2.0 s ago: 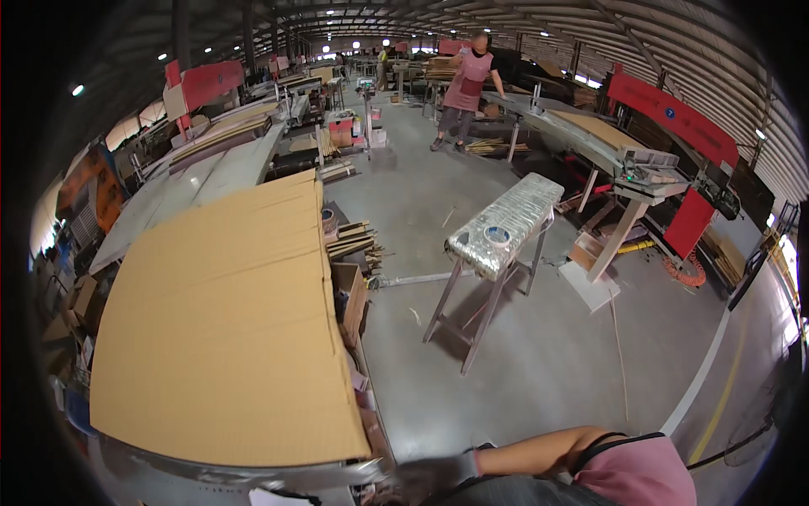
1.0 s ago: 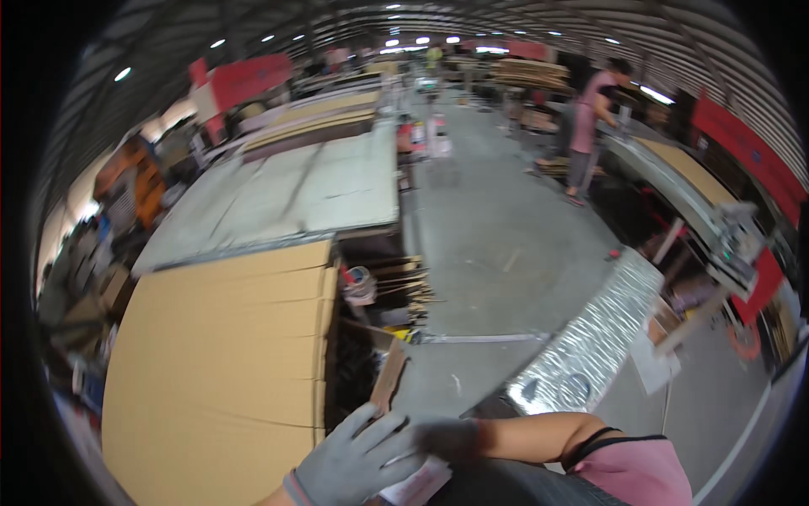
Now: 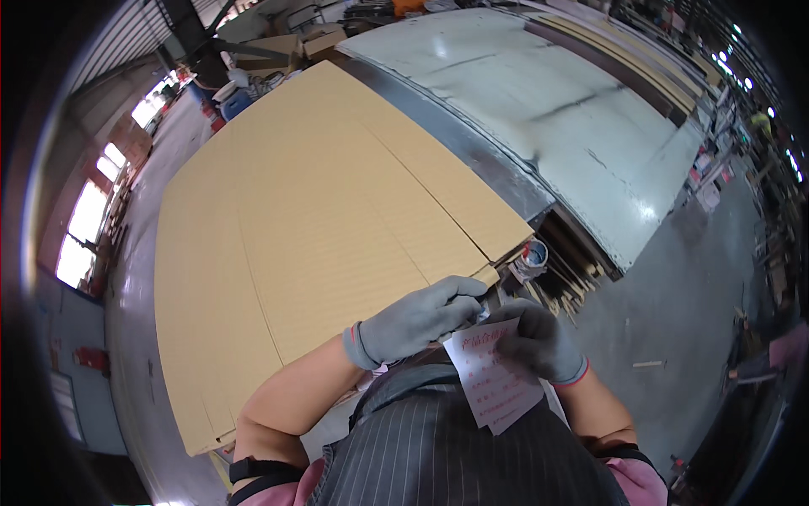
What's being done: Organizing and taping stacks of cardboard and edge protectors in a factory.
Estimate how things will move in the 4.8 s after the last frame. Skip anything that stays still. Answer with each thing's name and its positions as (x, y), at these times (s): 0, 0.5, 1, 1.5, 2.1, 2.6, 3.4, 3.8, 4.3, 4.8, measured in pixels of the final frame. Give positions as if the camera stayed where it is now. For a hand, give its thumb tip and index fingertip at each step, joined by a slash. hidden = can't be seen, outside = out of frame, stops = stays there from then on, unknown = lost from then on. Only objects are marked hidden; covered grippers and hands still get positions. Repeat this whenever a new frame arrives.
stack of red-printed white labels: (496, 376) (518, 376) (524, 392) (523, 382) (481, 371) (459, 386) (402, 430) (384, 436) (372, 447) (302, 464)
red-printed white label: hidden (487, 211) (501, 226) stops
red-printed white label: hidden hidden (500, 368) (471, 257) (460, 244) stops
left hand: (471, 312)/(486, 307) (471, 190)/(476, 175) (514, 329)/(530, 299) (478, 289)/(480, 270) (418, 296)/(417, 267) (370, 301)/(366, 283) (350, 397)/(354, 376) (284, 348)/(283, 329) (266, 378)/(261, 357) (274, 440)/(275, 416)
right hand: (497, 347)/(486, 324) (527, 346)/(519, 326) (522, 341)/(516, 333) (523, 358)/(518, 347) (476, 349)/(471, 342) (445, 363)/(449, 351) (375, 399)/(380, 393) (372, 414)/(375, 405) (362, 431)/(359, 421) (294, 449)/(295, 435)

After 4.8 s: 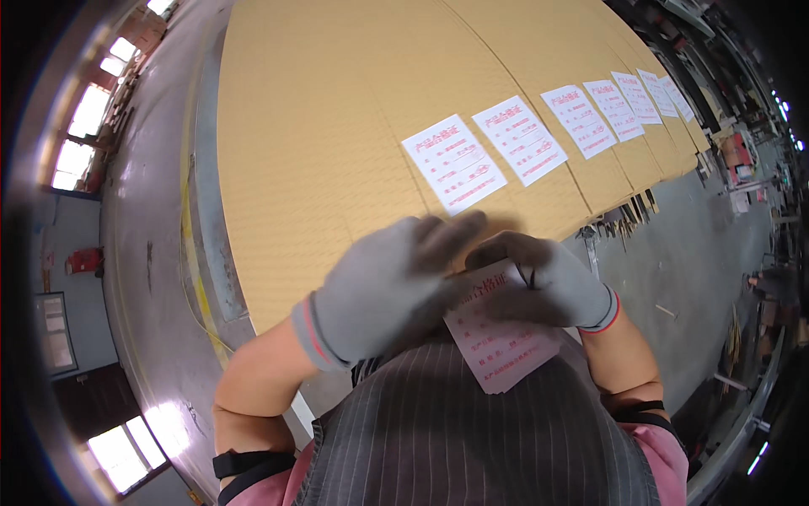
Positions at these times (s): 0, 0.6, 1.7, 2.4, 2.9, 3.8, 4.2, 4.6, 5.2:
foil-covered stool: hidden (624, 451) (624, 451) (624, 451) (624, 451) (456, 467) (410, 432) (408, 434) (393, 458)
thin white tape roll: hidden hidden hidden (611, 446) (611, 446) (611, 446) (345, 347) (236, 253) (272, 284)
bundle of tan-backed dark strips: (245, 152) (245, 152) (245, 152) (245, 152) (245, 152) (245, 152) (245, 152) (245, 152) (247, 179)
stack of red-printed white labels: (501, 329) (469, 367) (451, 399) (200, 222) (215, 220) (219, 214) stops
red-printed white label: hidden (412, 249) (378, 206) stops
red-printed white label: hidden hidden (392, 373) (258, 269) (258, 269) (258, 269) (258, 269) (258, 269) (259, 260)
left hand: (455, 277)/(462, 225) (377, 229)/(397, 185) (338, 332)/(355, 305) (190, 247)/(200, 230) (214, 266)/(228, 240) (379, 376)/(393, 369) (318, 370)/(321, 362) (272, 285)/(261, 260) (238, 291)/(255, 270)
right hand: (489, 296)/(483, 269) (460, 347)/(460, 331) (409, 357)/(409, 340) (352, 395)/(351, 370) (583, 479)/(582, 470) (456, 498)/(457, 485) (436, 439)/(464, 416) (444, 454)/(462, 430) (375, 315)/(338, 280)

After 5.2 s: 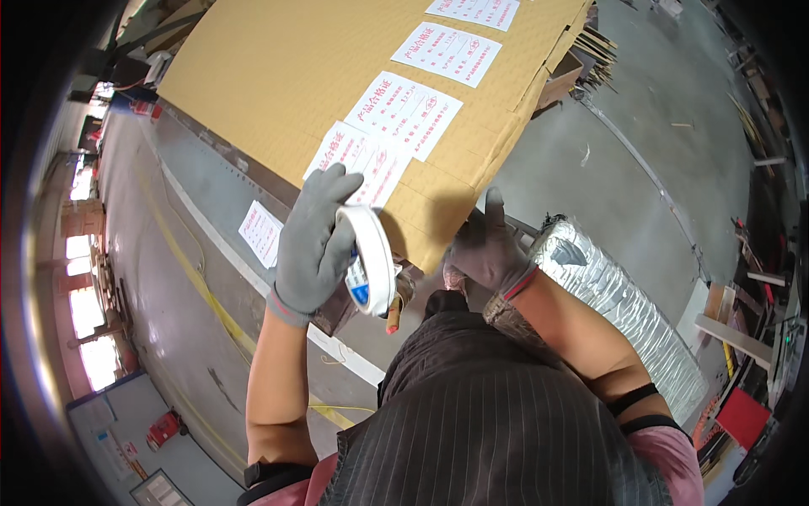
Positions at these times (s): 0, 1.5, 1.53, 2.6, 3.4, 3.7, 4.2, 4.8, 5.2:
thin white tape roll: (364, 259) (394, 267) (394, 268) (388, 308) (548, 350) (543, 301) (526, 422) (454, 315) (424, 246)
bundle of tan-backed dark strips: (284, 145) (305, 146) (304, 146) (328, 170) (384, 225) (341, 286) stops
red-printed white label: (404, 114) (404, 114) (404, 114) (404, 114) (432, 113) (399, 106) stops
red-printed white label: (360, 162) (363, 168) (362, 169) (391, 200) (511, 267) (506, 282) stops
left hand: (350, 221)/(356, 191) (379, 217)/(375, 204) (379, 218)/(375, 206) (387, 261)/(388, 231) (525, 326)/(514, 312) (486, 307)/(476, 297) (509, 416)/(510, 391) (423, 396)/(419, 378) (392, 411)/(391, 406)
right hand: (498, 188)/(435, 193) (452, 190)/(439, 179) (449, 192)/(437, 180) (486, 232)/(483, 215) (467, 178)/(443, 141) (528, 300)/(508, 244) (564, 434)/(549, 430) (464, 303)/(467, 302) (425, 201)/(424, 197)

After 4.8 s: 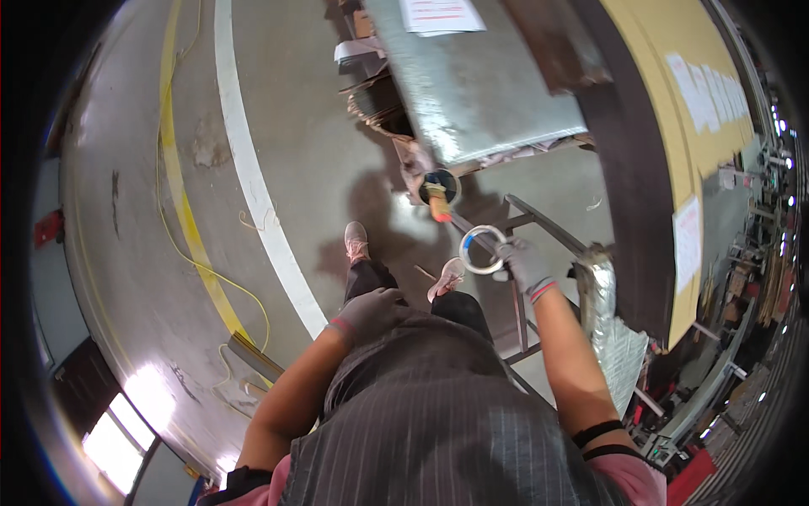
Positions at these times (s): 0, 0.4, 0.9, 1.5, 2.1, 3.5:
thin white tape roll: (483, 249) (495, 164) (501, 87) hidden hidden hidden
white tape roll with blue core: hidden hidden (480, 136) (470, 318) (588, 444) (548, 409)
left hand: (404, 319)/(406, 296) (320, 318)/(318, 311) (321, 329)/(325, 325) (447, 299)/(473, 309) (615, 368)/(567, 410) (526, 440)/(535, 412)
right hand: (498, 243)/(494, 245) (519, 132)/(514, 128) (484, 136)/(487, 137) (499, 310)/(492, 319) (626, 460)/(611, 441) (568, 413)/(543, 390)

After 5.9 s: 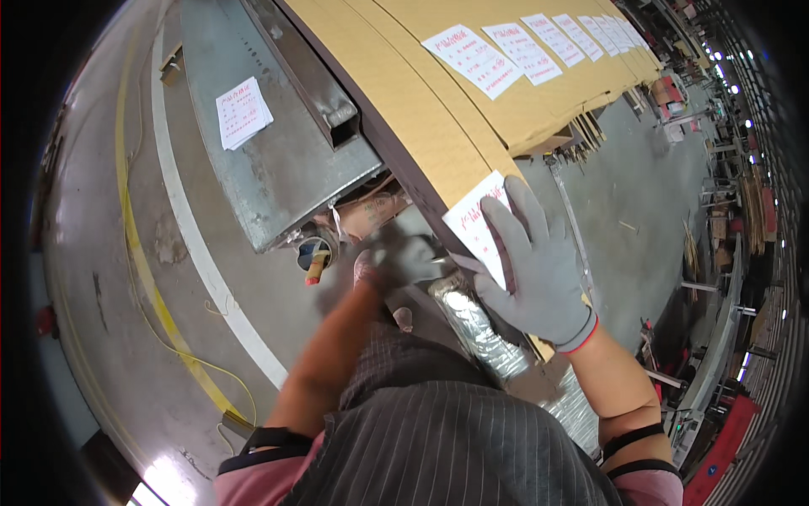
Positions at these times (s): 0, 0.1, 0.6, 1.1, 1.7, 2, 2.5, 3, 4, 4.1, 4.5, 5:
white tape roll with blue core: (427, 263) (406, 277) (569, 236) (585, 273) (574, 203) (548, 249) (526, 274) (502, 299) (573, 261) (530, 324) (564, 198) (600, 169)
bundle of tan-backed dark strips: (430, 139) (430, 140) (429, 138) (464, 203) (469, 206) (469, 206) (469, 206) (464, 186) (519, 269) stops
red-printed white label: (484, 228) (484, 231) (511, 279) (545, 332) (594, 428) (594, 428) (594, 428) hidden hidden hidden hidden hidden
left hand: (415, 281)/(403, 260) (397, 310)/(382, 289) (537, 276)/(539, 234) (487, 343)/(475, 312) (443, 320)/(418, 316) (503, 303)/(490, 295) (440, 272)/(440, 267) (467, 335)/(434, 314) (512, 372)/(497, 341) (468, 392)/(453, 373) (468, 259)/(441, 260) (369, 264)/(353, 268)
right hand: (467, 281)/(474, 203) (483, 280)/(497, 203) (604, 241)/(592, 221) (591, 239)/(584, 254) (597, 225)/(590, 202) (548, 316)/(553, 282) (510, 218)/(496, 213) (482, 269)/(503, 224) (597, 303)/(580, 287) (570, 349)/(553, 324) (537, 247)/(552, 205) (580, 169)/(576, 163)

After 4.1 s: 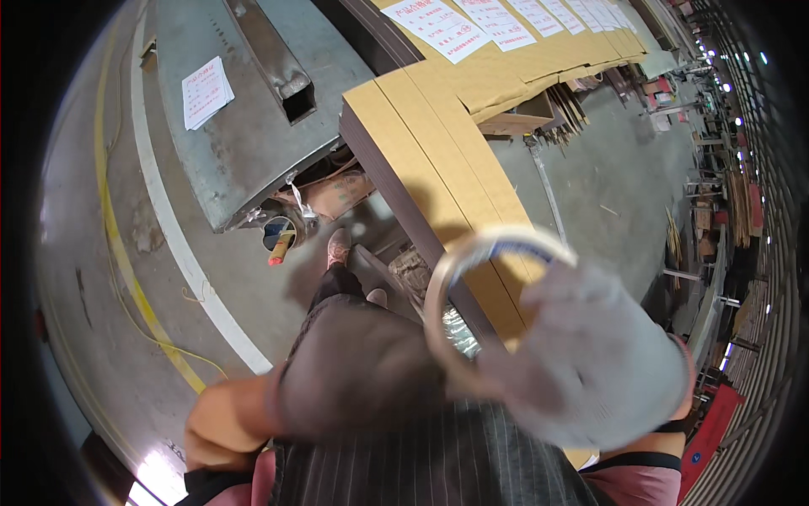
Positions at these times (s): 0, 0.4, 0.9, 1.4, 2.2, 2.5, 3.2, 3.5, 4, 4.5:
white tape roll with blue core: (501, 307) (541, 173) (584, 151) (379, 221) (525, 139) (595, 106) (525, 19) (525, 19) (525, 19) hidden
bundle of tan-backed dark strips: (487, 240) (487, 240) (487, 240) (430, 211) (435, 180) (435, 180) (496, 295) (478, 426) outside outside
left hand: (428, 379)/(410, 357) (425, 230)/(399, 232) (332, 239)/(316, 243) (371, 235)/(369, 218) (467, 187)/(483, 128) (280, 103)/(283, 76) (385, 141)/(374, 110) (359, 449)/(348, 361) outside outside/(370, 495)
right hand: (541, 337)/(523, 307) (503, 218)/(524, 174) (561, 147)/(558, 141) (412, 242)/(441, 163) (517, 169)/(525, 171) (588, 104)/(589, 90) (527, 429)/(505, 406) (563, 439)/(553, 409) outside/(422, 458) outside

